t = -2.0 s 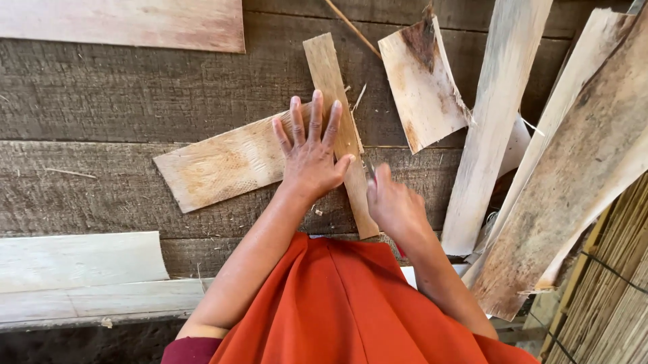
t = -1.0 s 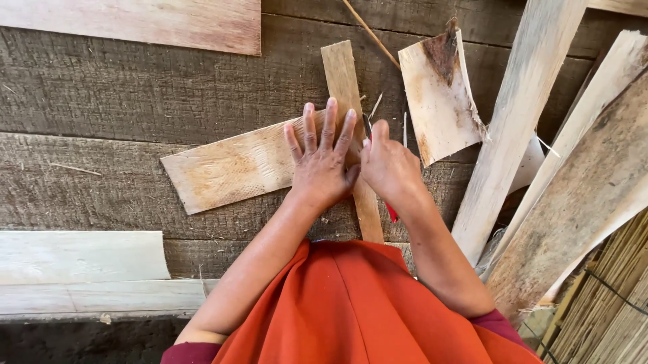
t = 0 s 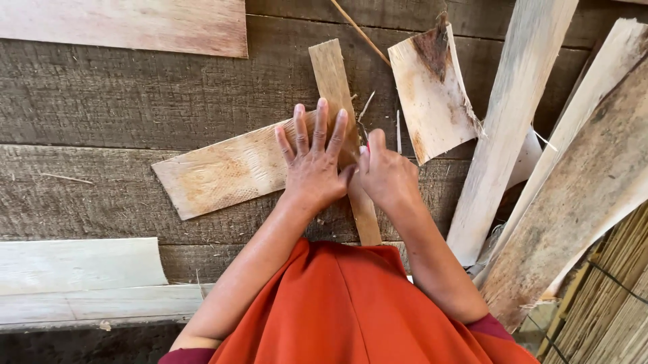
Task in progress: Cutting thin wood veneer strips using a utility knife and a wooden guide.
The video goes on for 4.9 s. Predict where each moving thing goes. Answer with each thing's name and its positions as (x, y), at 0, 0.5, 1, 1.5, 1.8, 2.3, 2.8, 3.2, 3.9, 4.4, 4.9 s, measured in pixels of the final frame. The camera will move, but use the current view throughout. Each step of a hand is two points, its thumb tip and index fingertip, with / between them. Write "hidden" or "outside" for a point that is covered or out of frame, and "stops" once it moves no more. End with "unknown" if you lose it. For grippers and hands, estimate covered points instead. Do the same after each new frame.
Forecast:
red utility knife: (371, 160) (379, 198) (395, 195) (390, 201) (375, 206) (404, 201) (353, 215) (352, 214) (372, 206) (372, 196) (369, 215)
narrow wooden guide slat: (346, 143) (346, 143) (383, 143) (397, 148) (398, 150) (399, 140) (346, 168) (345, 164) stops
short tan rectangular veneer piece: (251, 164) (251, 163) (261, 162) (261, 196) (262, 194) (261, 193) (260, 196) (261, 195) (257, 194) (255, 192) (253, 190)
left hand: (355, 169)/(345, 112) (357, 168)/(345, 111) (337, 175)/(332, 114) (329, 228)/(344, 176) (351, 204)/(350, 165) (342, 223)/(343, 168) (346, 195)/(344, 156) (346, 197)/(346, 156) (346, 195)/(350, 157) (346, 199)/(350, 159) (343, 200)/(350, 158)
right hand: (365, 151)/(370, 151) (369, 193)/(375, 193) (372, 206)/(397, 189) (383, 190)/(391, 182) (374, 196)/(376, 186) (386, 202)/(411, 185) (336, 223)/(359, 202) (336, 222)/(357, 199) (358, 203)/(369, 188) (365, 182)/(368, 181) (361, 188)/(362, 187)

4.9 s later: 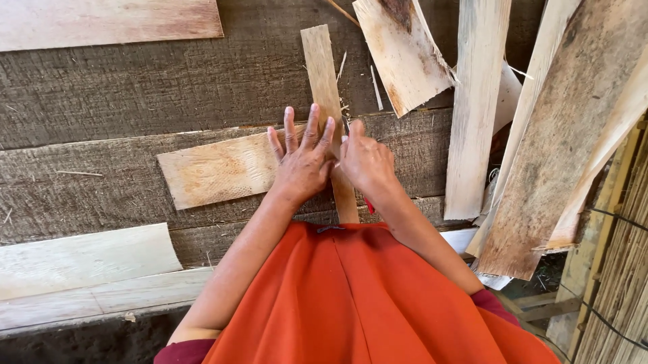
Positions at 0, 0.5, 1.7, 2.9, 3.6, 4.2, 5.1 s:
red utility knife: (358, 170) (360, 183) (361, 183) (362, 183) (357, 172) (367, 195) (356, 176)
right hand: (345, 144)/(348, 144) (347, 159)/(349, 155) (348, 155)/(353, 153) (354, 157)/(356, 156) (344, 149)/(348, 148) (355, 170)/(358, 167) (335, 186)/(355, 169)

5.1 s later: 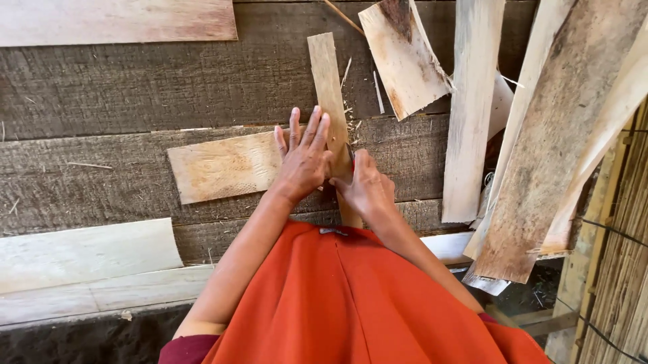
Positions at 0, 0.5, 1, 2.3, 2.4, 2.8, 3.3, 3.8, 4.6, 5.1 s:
red utility knife: (356, 172) (379, 163) (350, 152) (366, 217) (376, 215) (412, 206) (341, 235) (179, 253) (39, 216) (2, 227)
narrow wooden guide slat: (335, 129) (370, 108) (369, 119) stops
short tan rectangular veneer piece: (255, 164) (260, 162) (265, 146) (302, 127) (307, 123) (308, 212) (304, 210) (170, 218) (6, 204) outside
left hand: (331, 155)/(329, 117) (306, 157)/(315, 118) (314, 193)/(301, 179) (295, 180)/(292, 170) (291, 192)/(292, 189) (264, 225)/(276, 212) (263, 238)/(268, 222) (146, 224)/(145, 212) outside outside
right hand: (336, 181)/(355, 165) (368, 159)/(379, 149) (344, 165)/(349, 152) (346, 190)/(360, 170) (363, 178)/(364, 183) (388, 181)/(392, 176) (310, 241)/(308, 192) (175, 270)/(154, 226) (43, 239)/(10, 195) (8, 251)/outside

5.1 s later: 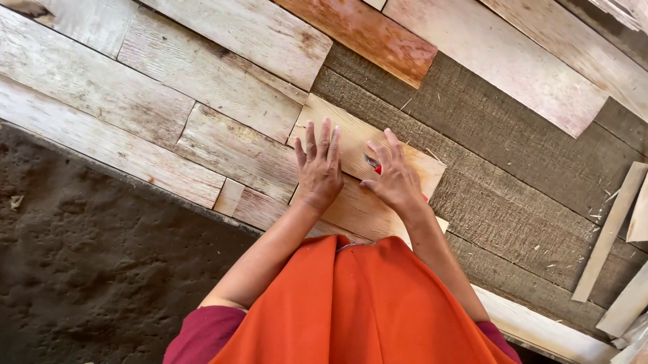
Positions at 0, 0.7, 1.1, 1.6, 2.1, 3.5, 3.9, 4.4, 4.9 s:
red utility knife: (381, 170) (404, 167) (403, 167) (404, 167) (406, 168) (405, 172) stops
left hand: (338, 156)/(338, 128) (371, 157)/(366, 123) unknown
right hand: (362, 187)/(370, 144) (384, 178)/(406, 143) (383, 177)/(407, 143) (385, 177)/(407, 144) (386, 176)/(407, 144) (387, 180)/(406, 143) (389, 180)/(407, 144) (388, 180)/(407, 144) (388, 179)/(402, 151)

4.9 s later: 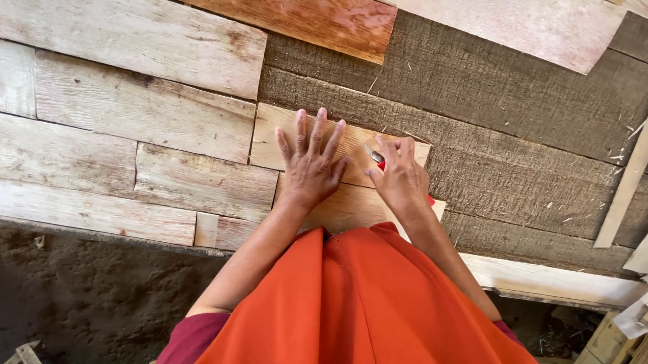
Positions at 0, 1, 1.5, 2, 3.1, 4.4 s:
red utility knife: (386, 166) (422, 172) (434, 174) (424, 171) (515, 244) outside
short tan rectangular veneer piece: (339, 149) (339, 143) (332, 147) (333, 144) (292, 131) (292, 131)
left hand: (348, 160)/(343, 123) (345, 157)/(347, 123) (374, 167)/(376, 129) (376, 167)/(375, 130) (495, 245)/(520, 226) outside
right hand: (369, 173)/(379, 138) (408, 175)/(429, 147) (410, 178)/(434, 148) (409, 178)/(432, 148) (510, 244)/(517, 237) outside

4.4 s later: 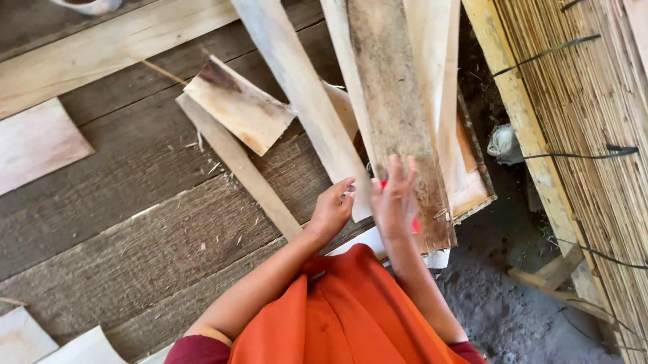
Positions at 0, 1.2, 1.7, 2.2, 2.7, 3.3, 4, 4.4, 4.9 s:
red utility knife: (395, 199) (440, 178) (357, 201) (284, 241) (253, 249) (264, 220) (268, 247) (399, 207) (446, 182)
long cream veneer strip: (349, 76) (339, 122) (296, 125) (194, 177) (182, 217) (155, 230) (205, 198) (352, 152) (387, 141)
long dark mottled veneer strip: (395, 96) (394, 118) (402, 113) stops
wide pale tan veneer strip: (435, 66) (435, 66) (435, 66) (435, 66) (435, 66) (435, 66) (435, 66) (435, 66) (445, 82)
left hand: (351, 196)/(354, 179) (318, 193)/(321, 187) (290, 203)/(290, 195) (224, 230)/(213, 210) (170, 270)/(165, 245) (147, 283)/(151, 263) (205, 251)/(196, 228) (346, 210)/(330, 178) (385, 188)/(369, 171)
right hand: (376, 182)/(391, 158) (428, 175)/(439, 168) (337, 205)/(341, 188) (258, 244)/(264, 223) (230, 253)/(233, 235) (251, 226)/(264, 203) (248, 249)/(254, 219) (386, 202)/(391, 180) (432, 179)/(436, 173)

